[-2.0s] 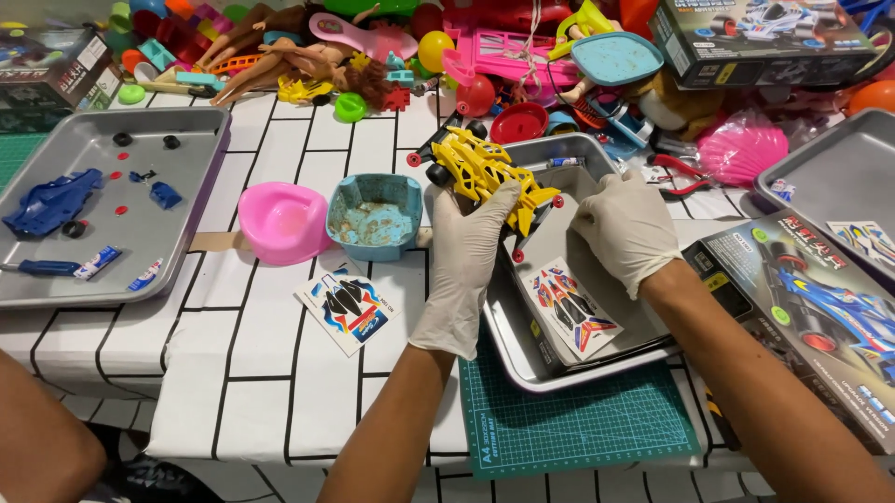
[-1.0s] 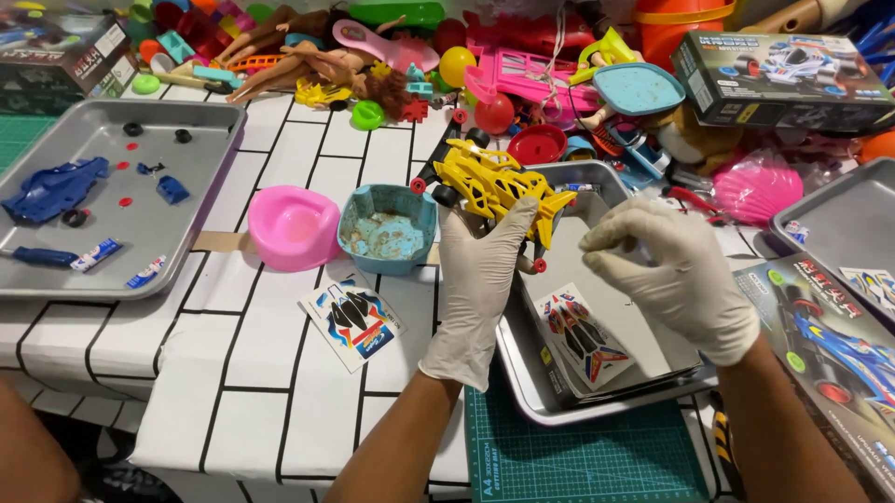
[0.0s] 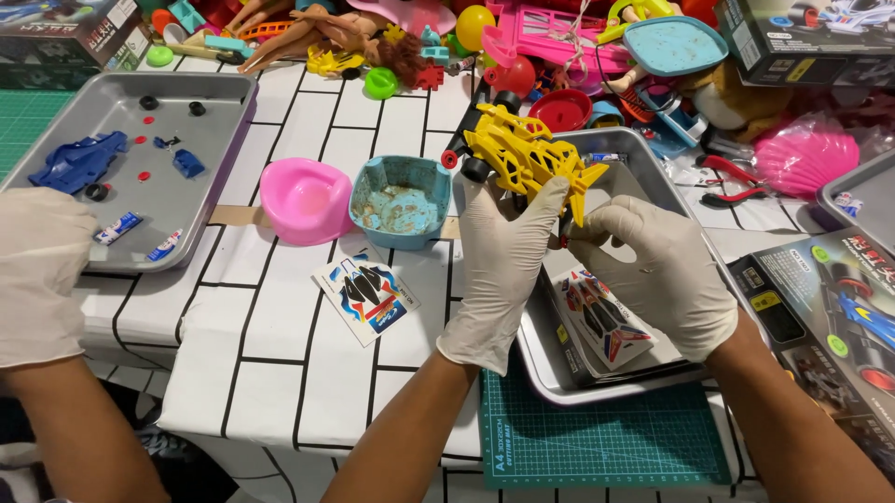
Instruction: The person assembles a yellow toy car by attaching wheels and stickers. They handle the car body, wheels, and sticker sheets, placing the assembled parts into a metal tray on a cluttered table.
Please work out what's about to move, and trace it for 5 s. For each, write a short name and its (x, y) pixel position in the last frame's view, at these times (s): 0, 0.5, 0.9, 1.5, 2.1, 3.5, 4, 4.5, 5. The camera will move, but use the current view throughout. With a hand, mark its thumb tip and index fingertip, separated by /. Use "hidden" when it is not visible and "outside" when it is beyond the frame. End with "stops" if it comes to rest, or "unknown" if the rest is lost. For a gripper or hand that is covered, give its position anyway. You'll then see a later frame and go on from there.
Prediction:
left hand: (559, 180)/(508, 147) (561, 167)/(498, 143) (560, 163)/(502, 141) (555, 156)/(500, 141) (555, 165)/(504, 150) (573, 173)/(508, 154) (562, 177)/(517, 164) (566, 170)/(522, 165) (565, 177)/(518, 171)

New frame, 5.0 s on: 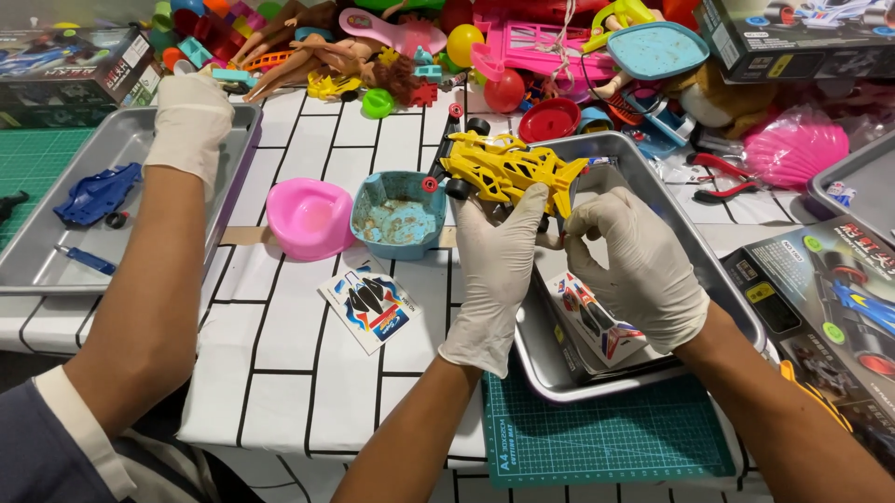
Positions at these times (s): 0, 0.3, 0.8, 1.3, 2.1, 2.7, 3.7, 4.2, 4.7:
yellow toy car: (506, 169) (502, 168) (509, 166) (518, 165) (526, 169) (543, 195) (565, 213) (559, 187) (583, 210)
left hand: (549, 184)/(506, 181) (529, 182)/(499, 172) (541, 179)/(513, 180) (536, 179)/(505, 169) (537, 175)/(514, 160) (554, 176)/(531, 154) (587, 199)/(563, 162) (553, 166)/(544, 148) (609, 193)/(588, 162)
right hand: (571, 231)/(568, 231) (612, 213)/(611, 194) (645, 274)/(651, 265) (647, 277)/(650, 268) (605, 283)/(601, 271) (644, 198)/(634, 181) (598, 188)/(599, 186) (595, 201)/(591, 185) (604, 231)/(596, 213)

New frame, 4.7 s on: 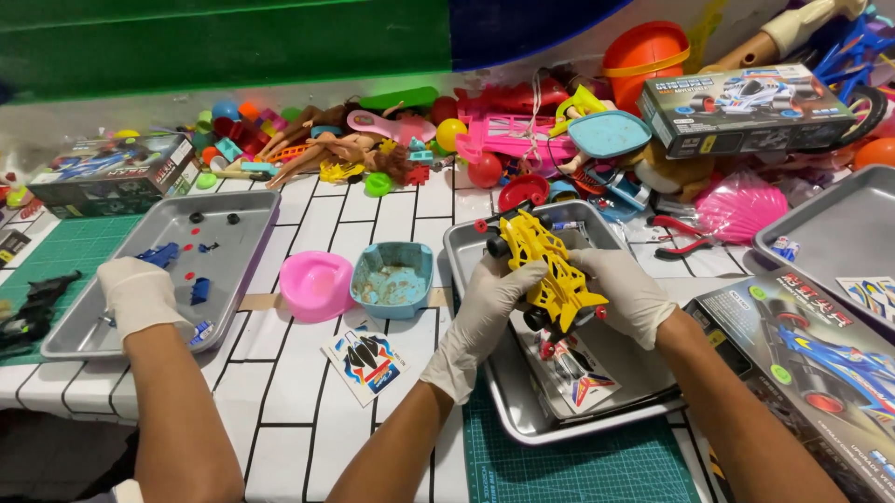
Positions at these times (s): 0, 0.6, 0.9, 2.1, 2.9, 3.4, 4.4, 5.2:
yellow toy car: (543, 271) (561, 283) (563, 287) (577, 297) stops
left hand: (559, 257)/(545, 231) (576, 282)/(563, 253) (581, 287)/(566, 257) (592, 299)/(576, 253) (591, 301)/(572, 248) (595, 304)/(579, 252) (594, 302)/(575, 246) (604, 304)/(575, 238)
right hand: (570, 287)/(562, 272) (586, 234)/(580, 217) (587, 233)/(582, 216) (579, 233)/(580, 218) (584, 228)/(582, 215) (587, 229)/(583, 220) (594, 232)/(585, 225) (596, 231)/(589, 227)

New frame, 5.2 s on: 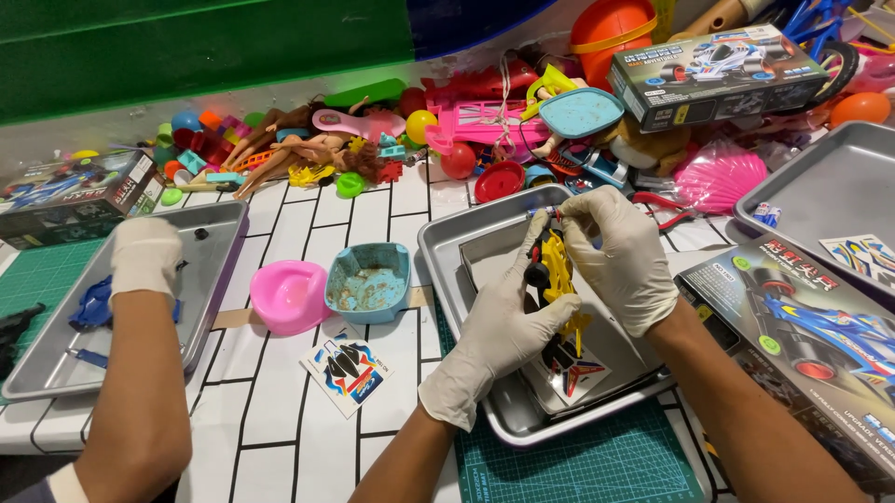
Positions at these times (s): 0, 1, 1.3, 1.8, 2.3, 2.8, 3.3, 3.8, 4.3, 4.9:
yellow toy car: (558, 288) (537, 271) (537, 271) (544, 273) (540, 271) (540, 269) (534, 267) (530, 269) (543, 271) (539, 262)
left hand: (584, 292)/(551, 226) (549, 271)/(534, 236) (549, 271)/(532, 236) (560, 277)/(540, 239) (551, 273)/(533, 242) (554, 276)/(536, 242) (547, 273)/(530, 236) (547, 280)/(523, 239) (548, 271)/(531, 237) (534, 275)/(520, 243)
right hand: (572, 217)/(564, 213) (565, 231)/(554, 220) (561, 229)/(553, 219) (561, 228)/(557, 220) (546, 224)/(546, 216) (551, 227)/(547, 221) (543, 231)/(540, 214) (548, 233)/(544, 221) (565, 229)/(564, 206) (561, 224)/(560, 200)

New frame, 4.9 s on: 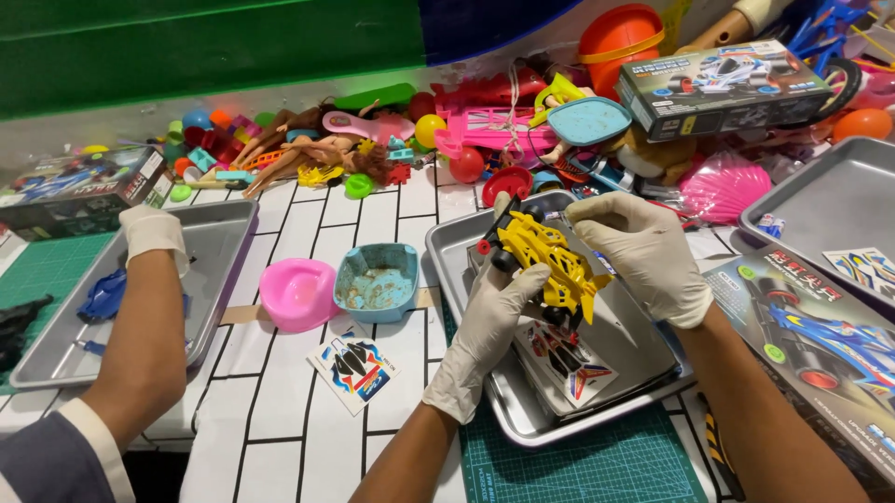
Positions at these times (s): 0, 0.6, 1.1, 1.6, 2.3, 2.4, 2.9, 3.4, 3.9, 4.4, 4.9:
yellow toy car: (547, 265) (559, 280) (568, 290) stops
left hand: (542, 278)/(528, 247) (575, 259)/(553, 230) (589, 280)/(556, 221) (589, 280)/(562, 218) (579, 285)/(549, 211) (578, 287)/(549, 212) (580, 288)/(549, 210) (580, 290)/(549, 213) (581, 290)/(550, 213) (584, 288)/(554, 214) (577, 285)/(545, 212)
right hand: (570, 229)/(569, 205) (553, 238)/(554, 215) (574, 225)/(581, 203) (569, 227)/(570, 207) (564, 223)/(561, 210) (568, 221)/(565, 210) (567, 223)/(564, 215) (568, 225)/(563, 216) (569, 227)/(560, 216) (570, 228)/(560, 223) (570, 227)/(562, 210)

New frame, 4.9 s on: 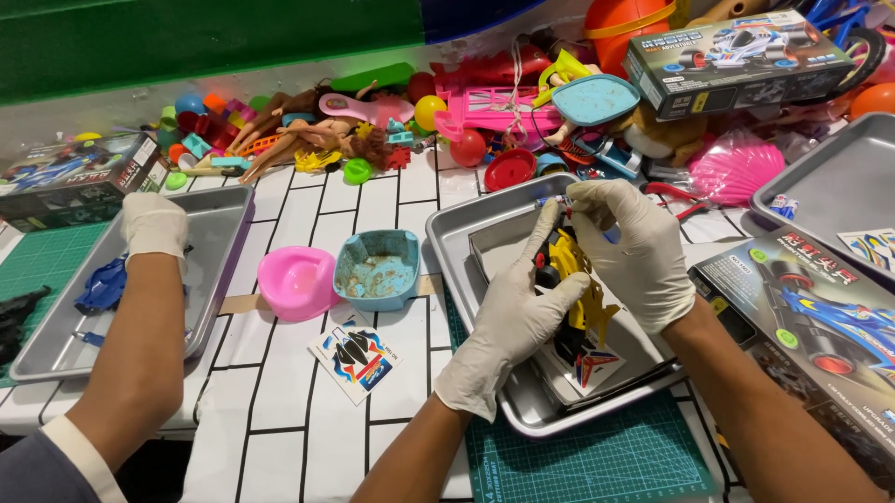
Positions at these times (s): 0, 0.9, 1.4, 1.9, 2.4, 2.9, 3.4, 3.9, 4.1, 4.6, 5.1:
yellow toy car: (573, 279) (575, 282) (511, 250) (515, 252) (522, 255) (545, 270) (550, 278) (558, 289) stops
left hand: (584, 272)/(550, 196) (587, 275)/(558, 196) (498, 218)/(476, 213) (506, 230)/(480, 220) (521, 234)/(486, 212) (547, 248)/(523, 212) (546, 250)/(519, 214) (556, 259)/(526, 199) (560, 258)/(524, 195) (566, 261)/(527, 192) (556, 258)/(521, 192)
right hand: (576, 211)/(568, 194) (579, 209)/(572, 195) (623, 299)/(611, 290) (624, 301)/(610, 299) (628, 236)/(630, 225) (537, 217)/(524, 203) (543, 229)/(533, 214) (541, 235)/(536, 214) (543, 238)/(537, 220) (551, 239)/(544, 230) (542, 237)/(535, 231)

